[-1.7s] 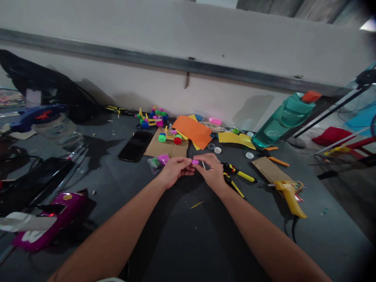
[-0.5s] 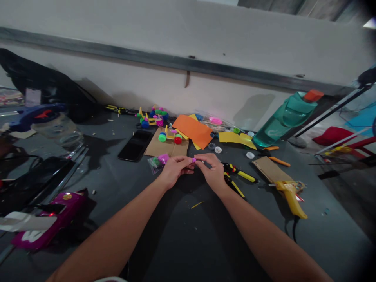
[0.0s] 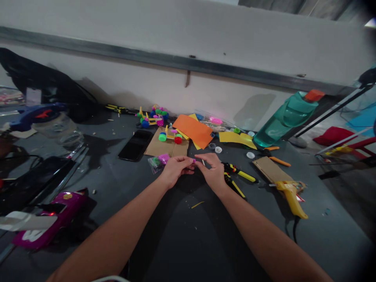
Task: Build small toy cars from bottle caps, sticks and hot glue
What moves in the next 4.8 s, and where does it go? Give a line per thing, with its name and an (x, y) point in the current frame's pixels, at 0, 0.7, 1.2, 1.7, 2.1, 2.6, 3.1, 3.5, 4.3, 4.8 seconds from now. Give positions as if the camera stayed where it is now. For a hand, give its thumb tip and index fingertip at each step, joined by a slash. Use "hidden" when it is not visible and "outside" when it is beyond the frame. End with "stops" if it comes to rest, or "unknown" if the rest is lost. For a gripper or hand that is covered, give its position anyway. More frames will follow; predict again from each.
right hand: (197, 161)/(194, 157) (198, 162)/(193, 154) (192, 167)/(190, 151) (192, 167)/(189, 152) (196, 162)/(194, 157) (195, 163)/(192, 159) (195, 164)/(191, 159) (195, 163)/(192, 159) stops

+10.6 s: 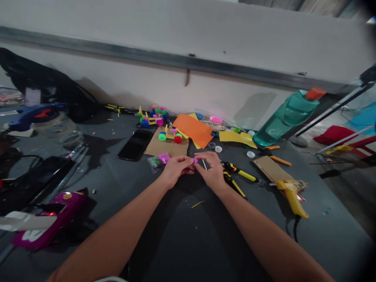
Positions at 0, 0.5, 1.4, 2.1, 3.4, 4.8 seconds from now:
left hand: (194, 160)/(195, 162) (196, 162)/(196, 162) (194, 158)/(196, 161) (196, 161)/(195, 163) (193, 158)/(194, 156) (192, 163)/(196, 151)

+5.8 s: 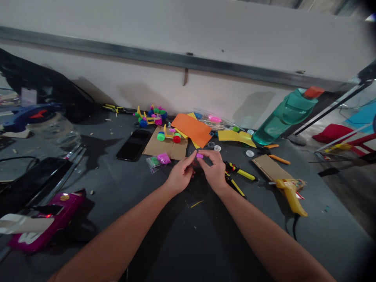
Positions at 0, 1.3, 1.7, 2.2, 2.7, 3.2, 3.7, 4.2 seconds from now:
small pink-purple clay piece: (200, 156) (192, 160) (191, 159) (191, 161) (192, 163) (193, 161) stops
left hand: (193, 170)/(198, 152) (194, 160)/(195, 163) (192, 158)/(193, 159) (192, 159)/(193, 161) stops
right hand: (200, 158)/(199, 154) (195, 161)/(193, 157) (197, 161)/(191, 156) (203, 163)/(190, 155) (204, 166)/(190, 158) (193, 163)/(192, 158) (194, 162)/(194, 158) (192, 164)/(189, 154)

